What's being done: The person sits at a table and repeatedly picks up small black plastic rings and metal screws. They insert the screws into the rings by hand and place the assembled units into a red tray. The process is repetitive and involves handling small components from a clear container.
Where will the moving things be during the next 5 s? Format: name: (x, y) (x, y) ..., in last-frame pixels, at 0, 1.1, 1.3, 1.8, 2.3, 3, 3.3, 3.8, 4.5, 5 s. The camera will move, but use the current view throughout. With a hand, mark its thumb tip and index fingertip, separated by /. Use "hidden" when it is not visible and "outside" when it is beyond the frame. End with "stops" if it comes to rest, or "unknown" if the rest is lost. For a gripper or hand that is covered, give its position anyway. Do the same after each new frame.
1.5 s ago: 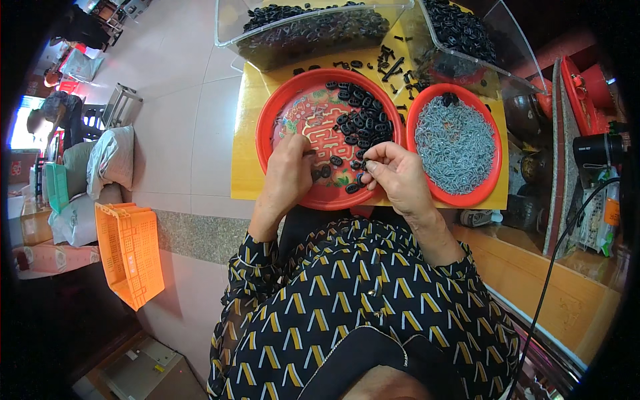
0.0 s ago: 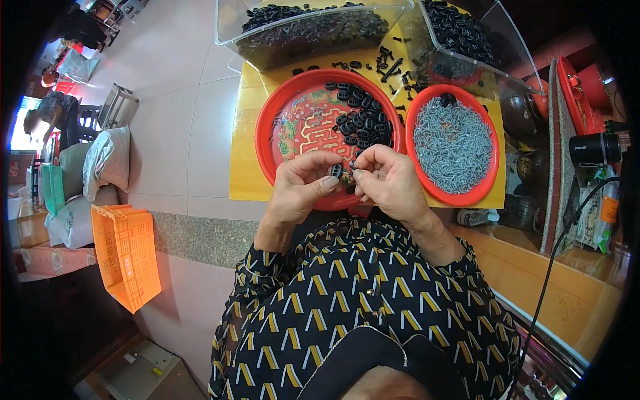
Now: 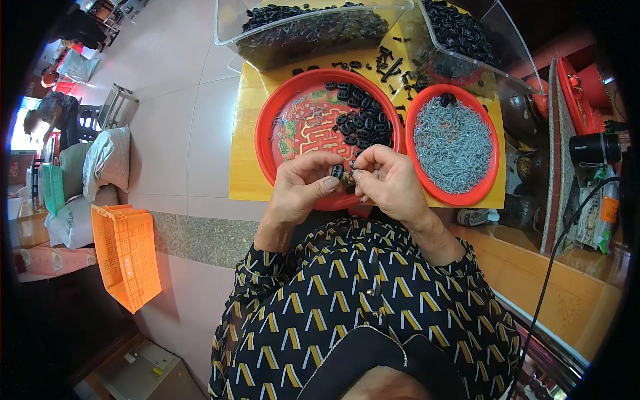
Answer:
left hand: (337, 181)/(340, 159) (342, 180)/(345, 161) (341, 183)/(345, 162) (343, 182)/(348, 164) (341, 175)/(338, 152) (335, 175)/(323, 156) (338, 172)/(326, 155) (340, 173)/(337, 154) stops
right hand: (356, 173)/(355, 169) (353, 173)/(351, 167) (353, 174)/(350, 169) (351, 174)/(353, 174) (367, 157)/(364, 157) (413, 395)/(400, 395) (367, 150)/(362, 150) (348, 164)/(343, 163) unknown

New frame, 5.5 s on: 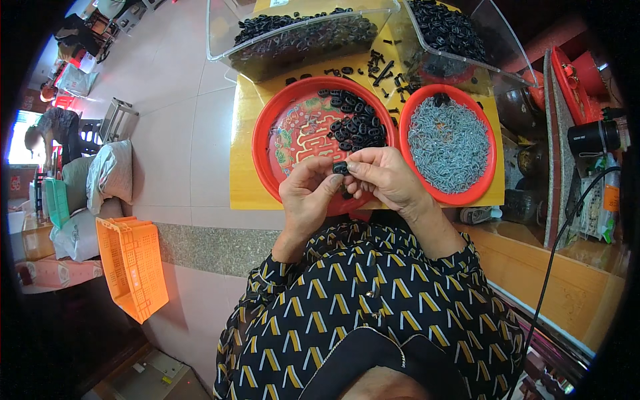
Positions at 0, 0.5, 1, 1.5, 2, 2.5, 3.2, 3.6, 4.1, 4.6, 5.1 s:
black oval plastic ring: (341, 168) (349, 154) (364, 141) hidden hidden hidden hidden hidden hidden hidden hidden
left hand: (338, 178)/(331, 158) (338, 176)/(333, 157) (385, 349)/(417, 337) (367, 283)/(387, 261) (301, 191)/(297, 177) (303, 190)/(300, 175) (294, 134)/(291, 129) (290, 145)/(290, 133) (305, 149)/(298, 134) (316, 156)/(315, 156) (326, 166)/(331, 163)
right hand: (353, 163)/(343, 168) (362, 153)/(352, 153) (377, 139)/(369, 140) (447, 74)/(435, 72) (367, 159)/(369, 152) (378, 169)/(376, 166) (366, 167)/(362, 163) (377, 161)/(373, 158) (366, 170)/(365, 164) (369, 166)/(366, 162) (344, 167)/(345, 159)

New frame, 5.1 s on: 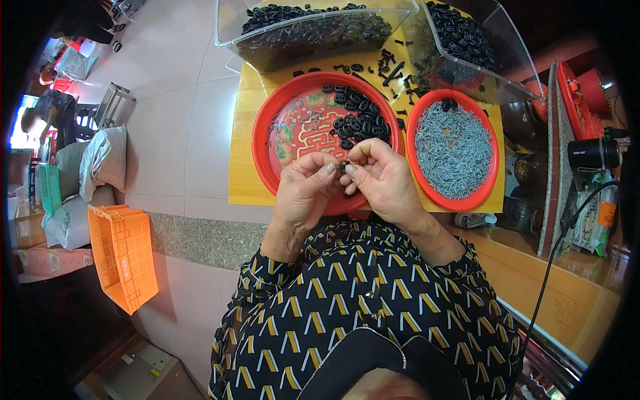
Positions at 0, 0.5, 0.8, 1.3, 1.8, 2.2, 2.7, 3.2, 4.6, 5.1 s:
black oval plastic ring: (314, 180) (314, 180) (314, 180) (314, 180) (314, 170) (330, 175) (344, 174) (340, 176) (334, 174) (335, 175)
small black plastic insert: (344, 166) (344, 166) (347, 165) (374, 156) (368, 165) (358, 167) (353, 165) (354, 162) (346, 173) (342, 174)
left hand: (330, 164)/(336, 162) (333, 166)/(337, 164) (341, 167)/(344, 167) (304, 176)/(301, 165) (315, 177)/(314, 168) (332, 182)/(334, 160) (344, 179)/(349, 169) (339, 180)/(341, 171) (335, 183)/(334, 164) (335, 182)/(338, 164)
right hand: (349, 167)/(351, 158) (349, 168)/(352, 161) (349, 167)/(350, 162) (379, 154)/(374, 150) (373, 161)/(367, 159) (365, 167)/(359, 161) (361, 165)/(354, 159) (359, 163)/(356, 158) (349, 175)/(349, 172) (345, 177)/(344, 172)

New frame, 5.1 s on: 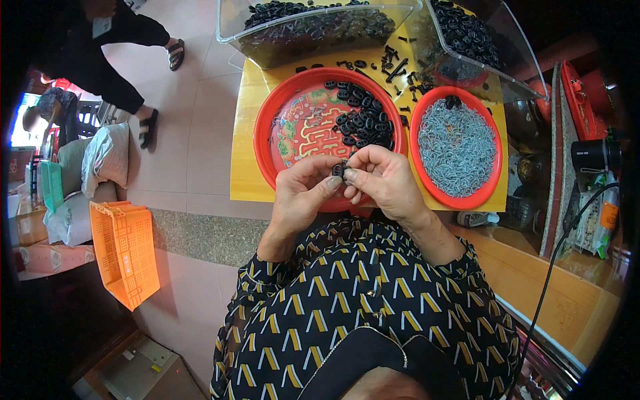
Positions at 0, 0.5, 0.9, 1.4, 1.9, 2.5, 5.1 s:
left hand: (338, 178)/(341, 160) (340, 181)/(343, 163) (343, 179)/(347, 164) (334, 180)/(335, 159) (303, 174)/(297, 154) (304, 127)/(310, 119) (301, 149)/(300, 146)
right hand: (348, 173)/(347, 169) (353, 173)/(350, 170) (351, 171)/(351, 170) (355, 167)/(349, 169) (468, 51)/(455, 51) (423, 386)/(425, 368) (374, 153)/(367, 151)

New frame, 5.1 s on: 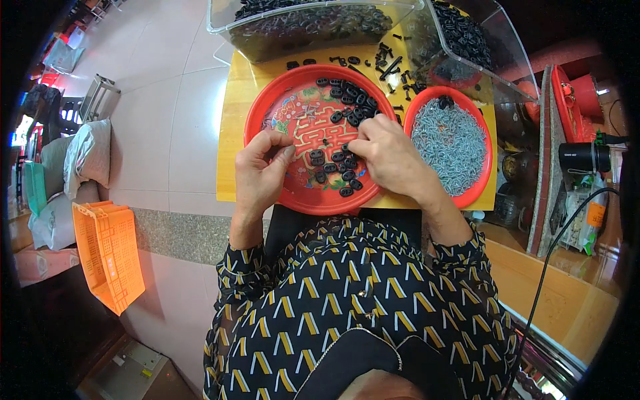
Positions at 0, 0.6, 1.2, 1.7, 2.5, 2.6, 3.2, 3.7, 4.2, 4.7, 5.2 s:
black oval plastic ring: (317, 156) (317, 156) (317, 156) (317, 156) (317, 156) (317, 156) (317, 156) (317, 156) (320, 158) (341, 160) (339, 164)
small black plastic insert: hidden hidden hidden (347, 152) (340, 161) (340, 161) (343, 163) (363, 147) (363, 155) (352, 156) (353, 156)
left hand: (292, 147)/(292, 145) (296, 151)/(297, 147) (302, 152)/(301, 149) (316, 157)/(319, 153) (328, 159)/(333, 157) (327, 159)/(332, 158) (337, 164)/(339, 168) (305, 145)/(305, 135) (313, 159)/(316, 150) (334, 163)/(332, 157) (337, 166)/(336, 156)
right hand: (367, 152)/(361, 150) (355, 156)/(353, 150) (353, 160)/(352, 150) (350, 153)/(349, 156) (343, 165)/(346, 163) (343, 166)/(347, 165) (345, 167)/(345, 168) (365, 150)/(364, 148) (365, 158)/(363, 156) (359, 157)/(354, 152) (364, 158)/(357, 152)

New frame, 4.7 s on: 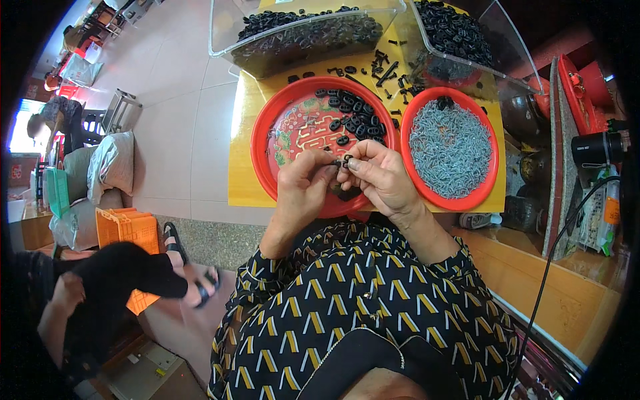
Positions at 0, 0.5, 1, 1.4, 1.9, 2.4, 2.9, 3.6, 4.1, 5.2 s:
black oval plastic ring: (335, 165) (331, 168) (327, 165) (323, 168) (324, 174) (323, 173) (330, 178) stops
small black plastic insert: (346, 161) (347, 161) (345, 160) (340, 159) (348, 163) (338, 175) (339, 176) hidden hidden hidden
left hand: (332, 168)/(330, 163) (333, 171)/(332, 161) (322, 165)/(321, 156) (320, 171)/(323, 160) (323, 181)/(325, 162) (325, 183)/(325, 161) (332, 186)/(332, 166) stops
right hand: (353, 161)/(348, 157) (357, 162)/(351, 157) (353, 160)/(346, 156) (349, 159)/(342, 155) (354, 162)/(351, 161) (344, 174)/(346, 176) (341, 176)/(344, 175) (343, 179)/(340, 176) (342, 178)/(341, 177) (346, 174)/(340, 177)

